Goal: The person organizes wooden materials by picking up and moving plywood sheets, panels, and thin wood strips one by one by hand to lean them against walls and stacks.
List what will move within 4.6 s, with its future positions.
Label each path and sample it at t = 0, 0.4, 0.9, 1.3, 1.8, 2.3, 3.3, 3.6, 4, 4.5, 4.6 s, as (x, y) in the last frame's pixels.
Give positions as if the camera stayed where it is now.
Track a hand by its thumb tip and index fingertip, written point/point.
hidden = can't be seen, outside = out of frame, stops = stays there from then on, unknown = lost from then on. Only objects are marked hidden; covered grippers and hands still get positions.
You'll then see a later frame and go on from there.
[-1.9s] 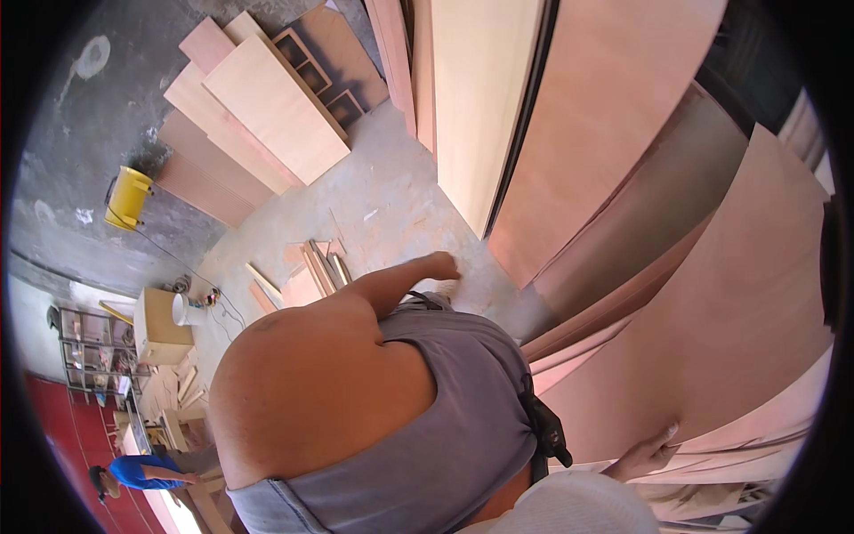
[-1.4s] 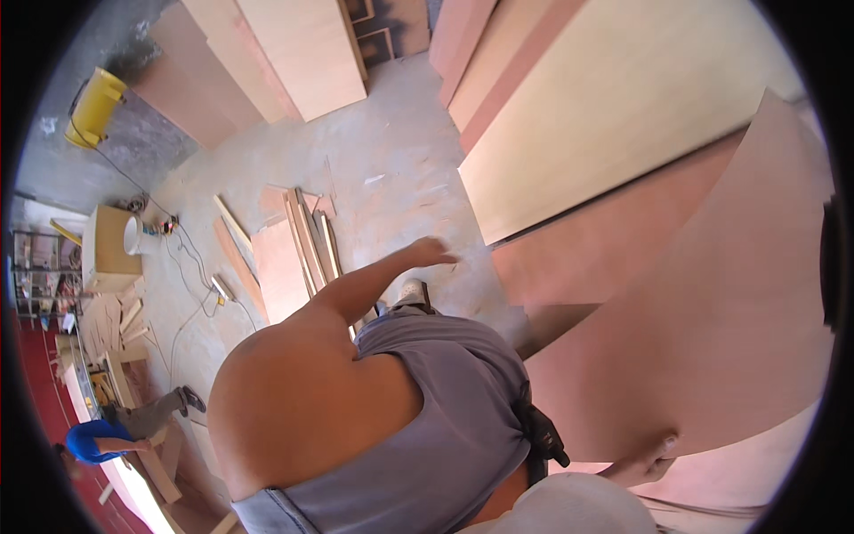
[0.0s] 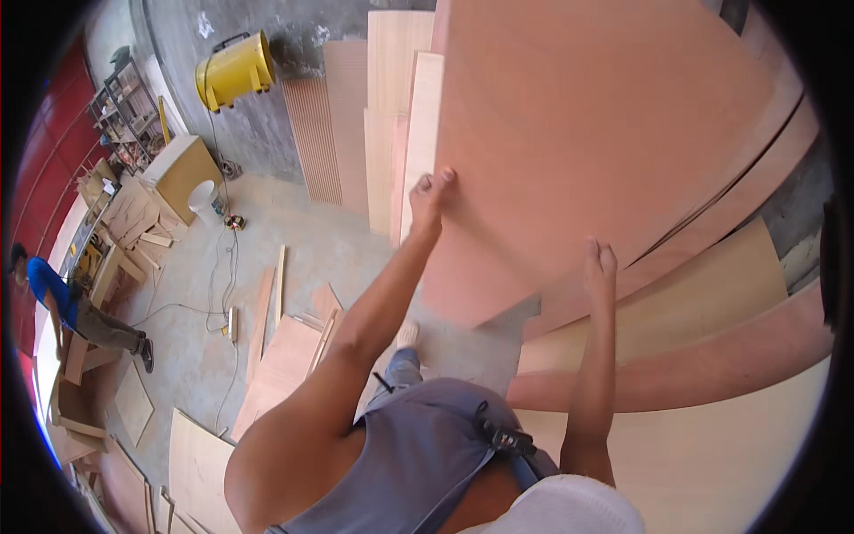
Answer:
medium reddish plywood sheet: (587, 147) (469, 113) (443, 87) (454, 105) (448, 180) stops
left hand: (452, 172)/(447, 178) (423, 102)/(419, 118) (413, 93)/(410, 108) (413, 103)/(404, 107) (484, 295)/(481, 294) (483, 379)/(491, 380) outside unknown
right hand: (592, 237)/(587, 244) (532, 125)/(534, 137) (501, 154)/(506, 163) (515, 375)/(511, 390) (444, 412)/(435, 421) (321, 484)/(319, 477) (296, 516)/(297, 505) (307, 500)/(302, 492) outside outside outside

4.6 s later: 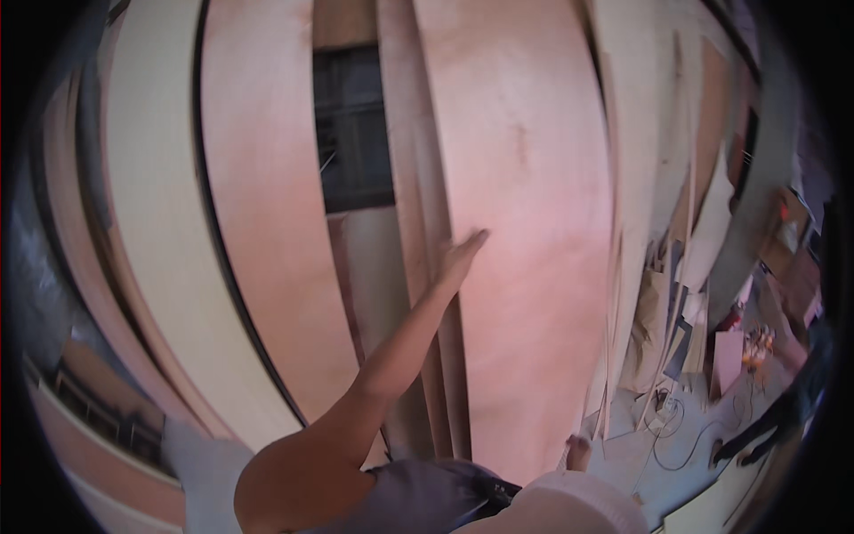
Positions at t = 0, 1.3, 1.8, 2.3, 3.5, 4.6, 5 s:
tall plywood sheet with a knot: (527, 227) (448, 343) (352, 351) (301, 340) (308, 193) (316, 62) (316, 62)
wide shorter pink plywood sheet: hidden hidden hidden hidden (499, 240) (500, 277) (513, 274)
left hand: (481, 232)/(476, 233) (337, 255)/(334, 263) unknown
right hand: (573, 438)/(570, 443) (669, 279)/(659, 265) (442, 247)/(448, 234) (377, 228)/(386, 224) (393, 245)/(414, 256) (573, 256)/(589, 266) (588, 280)/(591, 291)

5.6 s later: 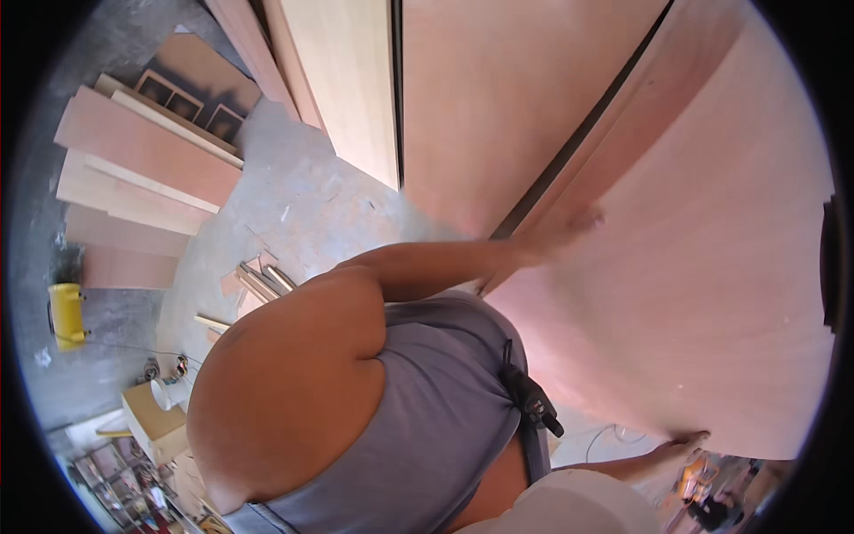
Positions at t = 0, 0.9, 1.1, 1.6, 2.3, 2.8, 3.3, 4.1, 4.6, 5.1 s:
wide shorter pink plywood sheet: (681, 294) (427, 61) (424, 44) (440, 41) (489, 7) outside outside outside stops
tall reddish plywood sheet: (757, 101) (757, 101) (757, 101) (757, 101) (757, 101) (757, 101) (757, 101) (757, 101) (732, 178) (768, 141)
left hand: (601, 222)/(598, 221) outside/(355, 8) outside/(361, 19) outside/(384, 16) (419, 66)/(415, 61) (460, 122)/(456, 125) (463, 125)/(460, 125) (560, 113)/(564, 110) (622, 72)/(607, 63) (629, 93)/(619, 91)
right hand: (708, 437)/(707, 428) (658, 119)/(659, 112) (658, 105)/(656, 94) (655, 94)/(655, 89) (615, 128)/(628, 129) (595, 73)/(628, 95) (589, 71)/(635, 96) (665, 204)/(675, 222) (732, 215)/(736, 226) (737, 219)/(728, 229)

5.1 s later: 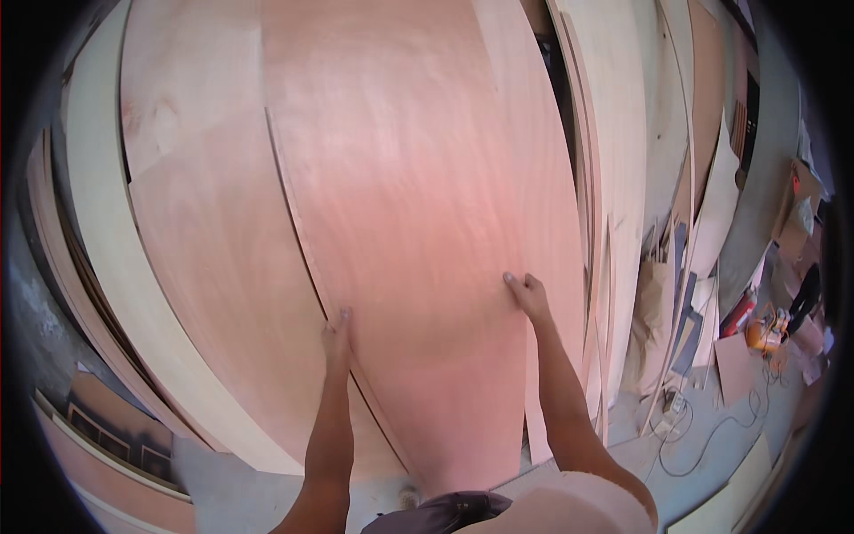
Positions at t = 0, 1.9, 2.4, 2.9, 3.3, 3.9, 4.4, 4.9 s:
tall reddish plywood sheet: (407, 240) (527, 357) (392, 393) (309, 390) (251, 395) (204, 246) (196, 235) (232, 284)
left hand: (349, 310)/(351, 310) (441, 339)/(428, 325) (237, 348)/(250, 323) unknown
right hand: (511, 275)/(518, 287) (674, 303)/(665, 282) (535, 320)/(547, 267) (332, 330)/(341, 297) (293, 321)/(317, 295) (329, 297)/(340, 291) (311, 286)/(337, 293) (351, 308)/(374, 315)

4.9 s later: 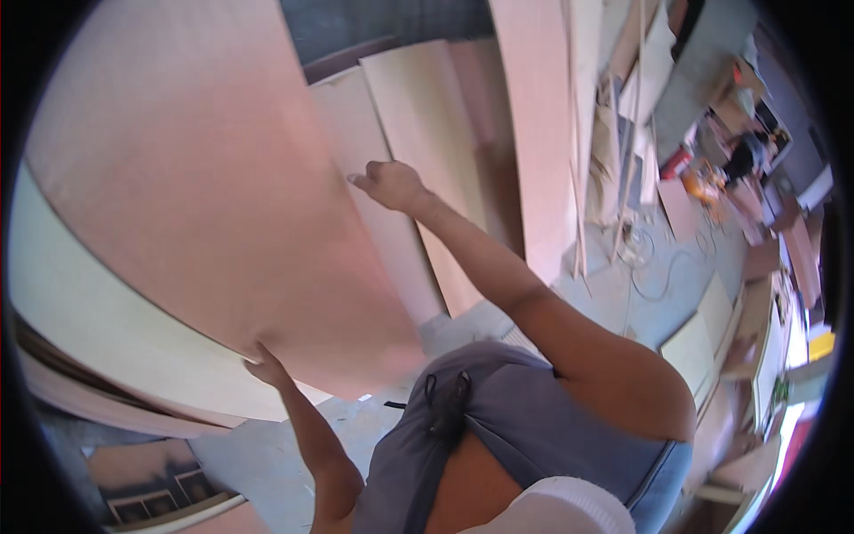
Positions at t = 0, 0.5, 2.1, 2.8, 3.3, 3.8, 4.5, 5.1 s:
tall narrow pink plywood sheet: (536, 133) (535, 145) hidden (437, 175) (485, 62) (575, 91) (631, 120) (664, 202)
left hand: (258, 343)/(246, 360) (401, 239)/(398, 236) unknown
right hand: (349, 182)/(371, 184) (545, 110)/(549, 118) unknown

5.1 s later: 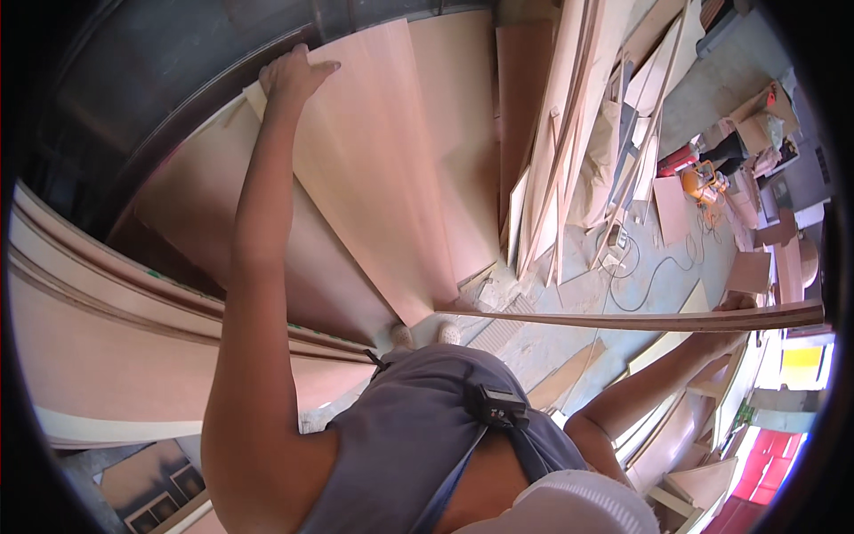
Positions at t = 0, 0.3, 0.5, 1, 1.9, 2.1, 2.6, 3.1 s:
tall narrow pink plywood sheet: (667, 320) (669, 291) (685, 245) (638, 156) (523, 163) (545, 189) (372, 430) (259, 483)
short yellowish wood panel: (374, 167) (397, 171) (396, 177) (417, 197) (409, 219) (404, 232) hidden hidden
left hand: (336, 66)/(303, 55) (351, 103)/(328, 74) (322, 164)/(333, 115) (370, 213)/(353, 191) (503, 313)/(427, 282) (511, 312)/(405, 320) (274, 521)/(208, 484) (161, 529)/(157, 512)
right hand: (749, 310)/(734, 312) (755, 295)/(745, 270) (749, 268)/(739, 245) (721, 191)/(709, 179) (609, 175)/(593, 143) (607, 181)/(591, 145) (525, 280)/(486, 219) (229, 452)/(206, 419)

